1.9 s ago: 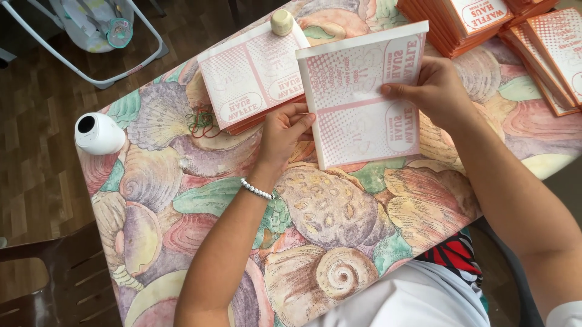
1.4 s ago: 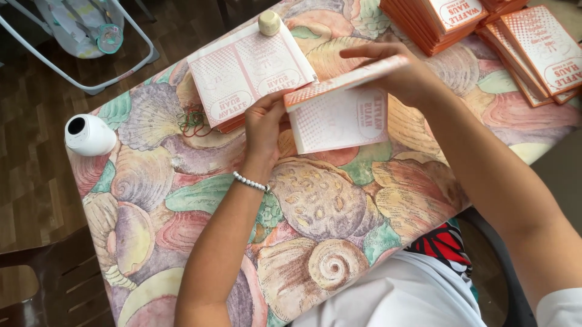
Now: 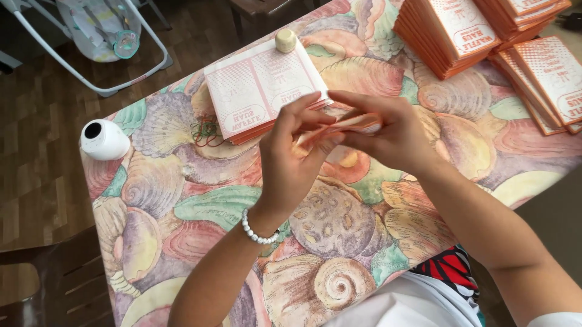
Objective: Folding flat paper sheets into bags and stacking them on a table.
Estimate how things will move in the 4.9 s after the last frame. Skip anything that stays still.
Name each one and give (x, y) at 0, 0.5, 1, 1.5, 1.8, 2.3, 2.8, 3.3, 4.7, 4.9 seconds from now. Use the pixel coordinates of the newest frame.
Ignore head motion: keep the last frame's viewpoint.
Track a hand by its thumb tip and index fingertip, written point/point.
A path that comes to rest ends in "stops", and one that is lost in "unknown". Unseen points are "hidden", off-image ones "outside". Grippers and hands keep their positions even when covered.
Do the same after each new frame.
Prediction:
orange-printed Waffle Haus paper sheet: (338, 127) (359, 134) (357, 142) (353, 145) (338, 149) (335, 160) (342, 171) (342, 167) (339, 148) (340, 149)
left hand: (338, 133)/(320, 100) (325, 127)/(328, 114) (321, 124)/(325, 113) (320, 128)/(322, 119) (309, 124)/(312, 117) (314, 126)/(317, 123) (324, 134)/(325, 123) (333, 140)/(332, 127) (307, 128)/(306, 119) (306, 128)/(305, 118)
right hand: (334, 139)/(332, 95) (344, 133)/(354, 109) (345, 135)/(356, 120) (348, 141)/(358, 127) (364, 133)/(376, 116) (363, 161)/(369, 152) (339, 151)/(342, 127) (344, 135)/(346, 131) (384, 135)/(391, 107) (386, 127)/(391, 109)

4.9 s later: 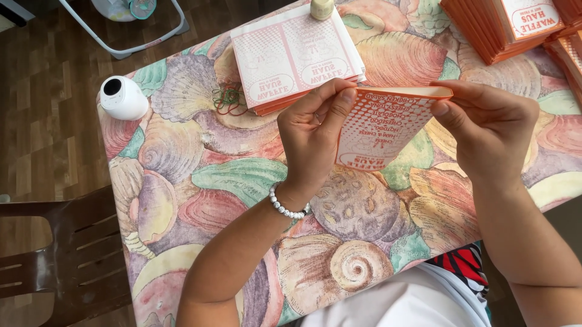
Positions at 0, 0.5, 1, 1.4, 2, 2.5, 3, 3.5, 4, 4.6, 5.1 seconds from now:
orange-printed Waffle Haus paper sheet: (382, 124) (383, 122) (386, 126) (385, 129) (382, 131) (377, 136) (364, 173) (372, 170) (370, 166) (390, 134) (399, 144)
left hand: (351, 96)/(351, 84) (355, 96)/(356, 90) (357, 101)/(358, 94) (353, 99)/(354, 93) (360, 97)/(363, 94) (370, 102)/(369, 101) (375, 112)/(377, 110) (366, 103)/(368, 102) (368, 103)/(370, 104) (362, 108)/(360, 102) (370, 114)/(367, 109)
right hand: (435, 104)/(443, 85) (439, 105)/(448, 96) (439, 118)/(453, 97) (441, 118)/(454, 103) (436, 121)/(433, 126) (403, 152)/(414, 140) (440, 179)/(431, 170) (448, 159)/(448, 135) (445, 159)/(446, 155) (450, 117)/(458, 103) (461, 126)/(478, 117)

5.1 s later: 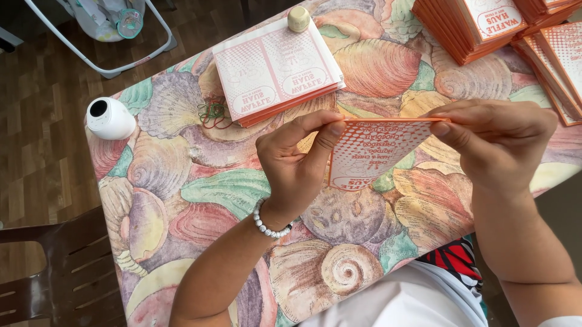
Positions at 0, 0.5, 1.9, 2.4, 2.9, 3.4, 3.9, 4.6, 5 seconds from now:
orange-printed Waffle Haus paper sheet: (373, 150) (390, 152) (375, 133) (374, 131) (377, 130) (374, 130) (375, 132) (376, 130) (385, 131)
left hand: (340, 124)/(338, 119) (342, 116)/(344, 113) (344, 163)/(349, 132) (344, 166)/(349, 129) stops
right hand: (432, 129)/(446, 119) (401, 89)/(402, 82) (365, 165)/(360, 166) (396, 168)/(379, 161) (400, 164)/(387, 155) (381, 145)/(369, 132) (414, 109)/(423, 128) (390, 149)/(375, 140) (356, 117)/(358, 113)

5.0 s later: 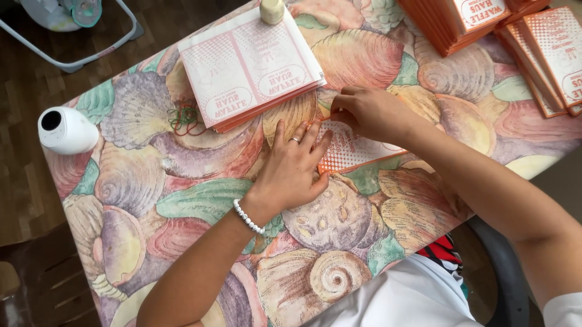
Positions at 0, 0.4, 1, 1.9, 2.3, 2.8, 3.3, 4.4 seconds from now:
orange-printed Waffle Haus paper sheet: (366, 139) (466, 81) (546, 51) (540, 51) (540, 51) (540, 51) (540, 51) hidden
left hand: (328, 174)/(330, 133) (333, 160)/(315, 109) (236, 121)/(233, 99) (226, 101)/(221, 96) (225, 95)/(184, 79) (223, 100)/(216, 102) (216, 98)/(203, 88) (210, 98)/(208, 100)
right hand: (335, 118)/(337, 114) (497, 45)/(490, 48) (519, 37)/(541, 36) (232, 99)/(239, 101) (231, 96)/(232, 92) (240, 82)/(235, 65) (232, 99)/(229, 96) (233, 90)/(233, 87)

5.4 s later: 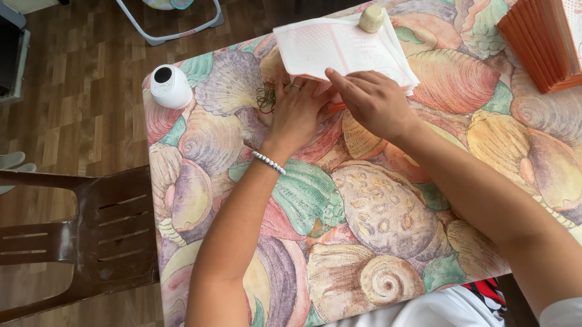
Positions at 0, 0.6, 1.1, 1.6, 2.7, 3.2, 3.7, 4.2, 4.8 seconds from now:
orange-printed Waffle Haus paper sheet: (341, 51) (327, 44) (339, 74) (352, 83) (375, 89) (386, 99) stops
small cream paperweight: (371, 19) (371, 19) (371, 19) (376, 41) (381, 21) stops
left hand: (332, 105)/(339, 86) (344, 84)/(335, 80) (348, 62)/(344, 73) (324, 63)/(318, 75) (330, 83)/(314, 58) (324, 109)/(324, 103) (321, 112)/(318, 97) (323, 114)/(321, 102) (320, 114)/(316, 98)
right hand: (340, 87)/(329, 72) (372, 54)/(373, 28) (383, 88)/(362, 73) (371, 68)/(379, 30) (412, 81)/(418, 64) (425, 103)/(435, 78) (422, 102)/(434, 77) (421, 103)/(431, 84) (418, 103)/(425, 90)

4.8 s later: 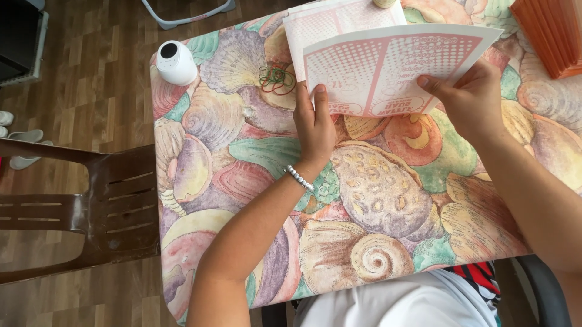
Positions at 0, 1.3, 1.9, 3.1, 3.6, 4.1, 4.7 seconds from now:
orange-printed Waffle Haus paper sheet: (382, 74) (385, 170) (387, 169) (388, 170) stops
left hand: (319, 88)/(316, 72) (321, 134)/(322, 124) (324, 139)/(325, 136) (330, 133)/(321, 149) (325, 136)/(324, 149) (332, 141)/(337, 132) (338, 153)/(350, 131)
right hand: (419, 80)/(428, 67) (355, 129)/(353, 127) (358, 127)/(353, 124) (379, 137)/(348, 134) (375, 138)/(343, 135) (371, 138)/(352, 139) (386, 136)/(367, 129)

